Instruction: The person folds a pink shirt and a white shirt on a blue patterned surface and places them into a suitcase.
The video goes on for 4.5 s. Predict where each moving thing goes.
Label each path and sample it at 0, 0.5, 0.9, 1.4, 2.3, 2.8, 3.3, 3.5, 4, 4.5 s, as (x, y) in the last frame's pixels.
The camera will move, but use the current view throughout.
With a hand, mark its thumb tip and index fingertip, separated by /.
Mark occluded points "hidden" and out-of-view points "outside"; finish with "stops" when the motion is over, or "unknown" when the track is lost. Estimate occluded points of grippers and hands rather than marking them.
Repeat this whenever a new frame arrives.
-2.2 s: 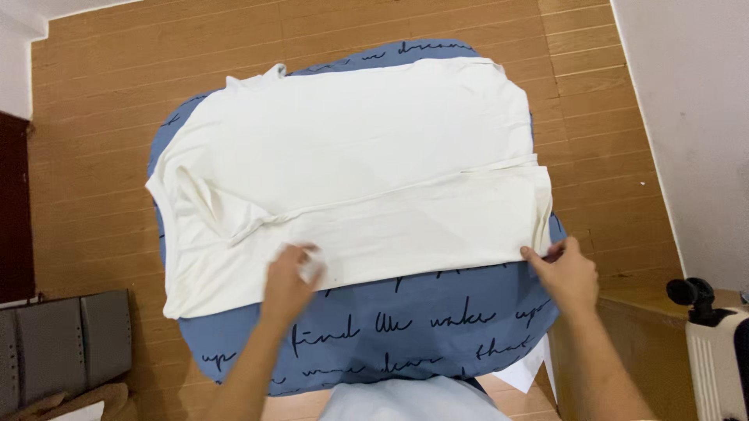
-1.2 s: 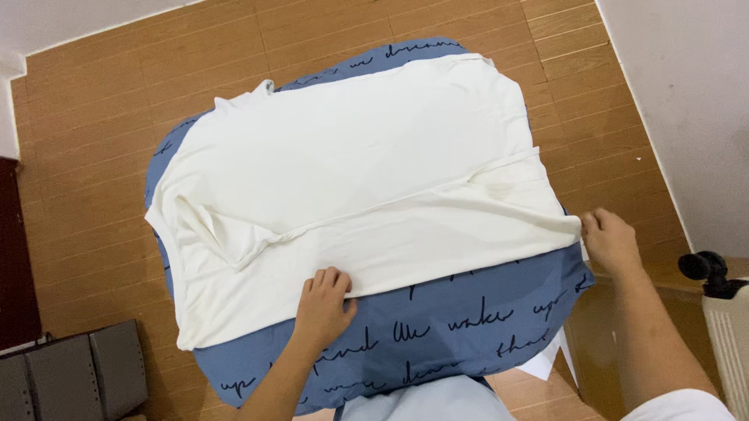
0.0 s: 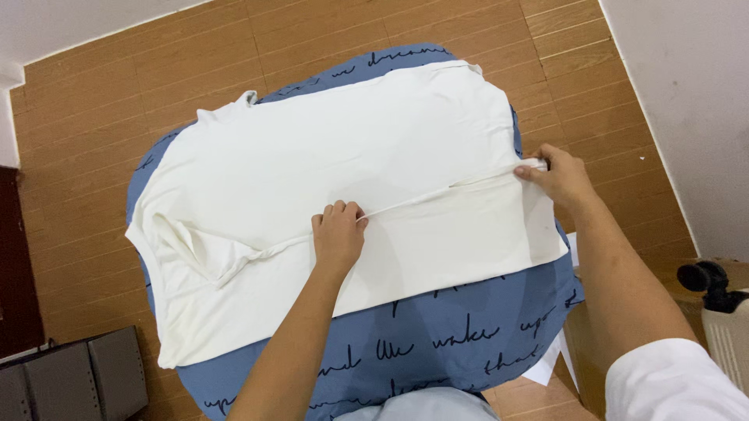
white shirt: (342, 208) (337, 204) (334, 207) (339, 208) (376, 196) (364, 200) (338, 209) (327, 218) (289, 225) (306, 222)
left hand: (364, 222)/(360, 220) (361, 225)/(358, 219) (360, 226)/(358, 221) (364, 230)/(360, 223) (319, 292)/(318, 269) (182, 351)/(189, 347) (192, 337)/(200, 332) (196, 338)/(192, 328) (204, 344)/(203, 342) (207, 338)/(205, 327)
right hand: (514, 176)/(529, 166) (543, 235)/(546, 236) (552, 236)/(553, 238) (510, 192)/(521, 195) (548, 217)/(569, 201) unknown

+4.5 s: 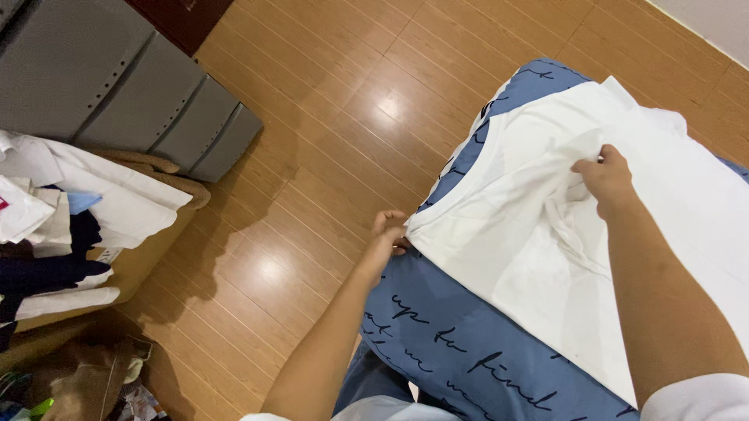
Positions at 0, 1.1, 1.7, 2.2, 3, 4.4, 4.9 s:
white shirt: (609, 251) (652, 251) (664, 269) (652, 270) (650, 287) (630, 263) (581, 249)
left hand: (404, 233)/(401, 220) (444, 217)/(448, 201) (493, 213)/(500, 223) (483, 166)/(509, 206) (489, 205)/(484, 190) (532, 281)/(528, 237) (640, 361)/(672, 330)
right hand: (572, 165)/(583, 157) (565, 178)/(582, 189) (567, 189)/(601, 178) (531, 241)/(535, 218) (543, 269)/(522, 278) (732, 375)/outside outside

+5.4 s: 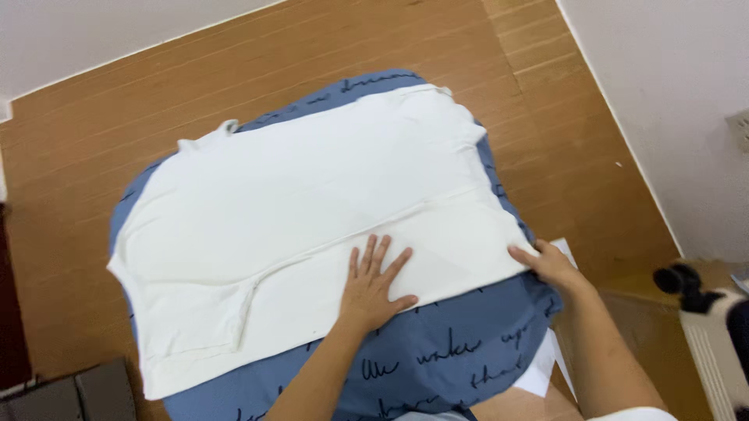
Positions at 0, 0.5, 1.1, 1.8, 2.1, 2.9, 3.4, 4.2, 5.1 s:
white shirt: (322, 232) (343, 228) (343, 228) (365, 234) (343, 220) (358, 235) (366, 246) (354, 239) (337, 251)
left hand: (419, 300)/(408, 249) (290, 245)/(275, 215) (192, 181)/(172, 165) (187, 133)/(187, 142) (156, 127)/(141, 113) (183, 264)/(175, 250) (184, 327)/(183, 310) (386, 248)/(385, 242) (388, 252)/(388, 243)
right hand: (516, 246)/(530, 247) (469, 219)/(471, 208) (417, 127)/(419, 109) (487, 129)/(502, 107) (502, 113)/(512, 102) (534, 180)/(537, 157) (558, 200)/(559, 187) (524, 134)/(522, 145) (504, 177)/(510, 169)

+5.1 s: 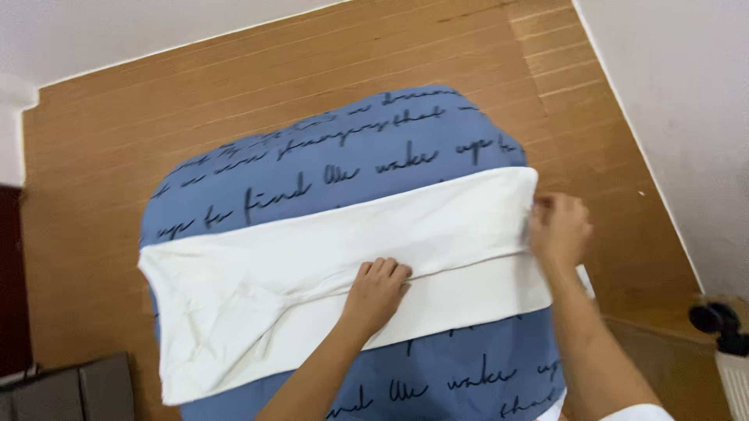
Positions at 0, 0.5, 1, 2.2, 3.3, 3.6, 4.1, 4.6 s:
white shirt: (351, 275) (373, 275) (364, 272) (362, 269) (394, 280) (379, 276) (371, 295) (357, 296)
left hand: (404, 284)/(404, 274) (242, 256)/(223, 234) (244, 229)/(240, 219) (371, 287)/(370, 281) (213, 341)/(198, 344) (221, 346)/(216, 350) (200, 301)/(211, 300) (198, 235)/(206, 248)
right hand: (528, 212)/(535, 205) (454, 203)/(458, 175) (455, 185)/(459, 178) (573, 224)/(558, 218) (375, 266)/(372, 257) (246, 376)/(221, 347) (251, 332)/(250, 314) (244, 333)/(255, 316)

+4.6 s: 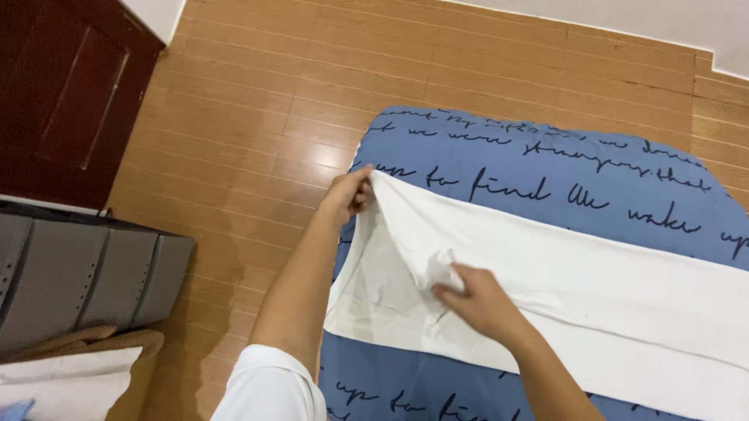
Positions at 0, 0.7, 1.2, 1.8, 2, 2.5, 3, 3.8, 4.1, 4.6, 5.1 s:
white shirt: (538, 298) (535, 291) (532, 294) (539, 296) (541, 292) (547, 288) (544, 281) (502, 276) (500, 275) (490, 277) (501, 278)
left hand: (369, 167)/(368, 183) (365, 170)/(368, 165) (364, 204)/(371, 195) (402, 337)/(400, 323) (399, 298)/(397, 284) (398, 239)/(380, 240) (484, 258)/(489, 228) (572, 301)/(568, 243) stops
right hand: (434, 289)/(435, 274) (411, 304)/(417, 296) (426, 304)/(403, 291) (476, 325)/(469, 316) (485, 284)/(486, 273) (485, 252)/(498, 267) (538, 280)/(550, 249) (707, 254)/(721, 236) (709, 242)/(709, 240) (728, 289)/(696, 300) (743, 317)/(713, 310)

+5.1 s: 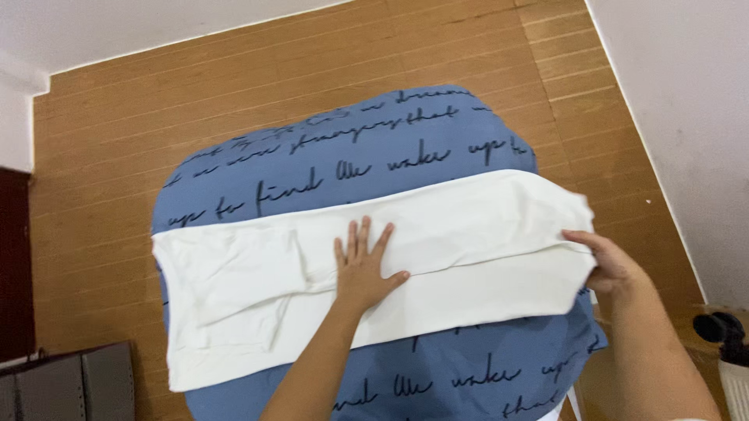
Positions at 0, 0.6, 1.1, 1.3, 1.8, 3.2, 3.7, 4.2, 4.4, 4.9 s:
white shirt: (369, 275) (317, 275) (310, 278) (307, 279) (319, 279) (270, 288) (270, 287) (297, 321) (311, 291) (348, 259)
left hand: (407, 276)/(389, 226) (327, 327)/(328, 310) (322, 285)/(320, 267) (361, 291)/(353, 233) (359, 305)/(349, 226) (216, 275)/(243, 275) (208, 296)/(200, 274) (245, 287)/(255, 272) (269, 271)/(279, 257) (298, 317)/(324, 285)
right hand: (562, 232)/(556, 230) (339, 277)/(346, 234) (339, 331)/(346, 284) (417, 279)/(437, 261) (452, 307)/(466, 307) (319, 276)/(336, 258) (279, 289)/(303, 274) (281, 321)/(278, 283) (379, 284)/(367, 257) (427, 302)/(394, 280)

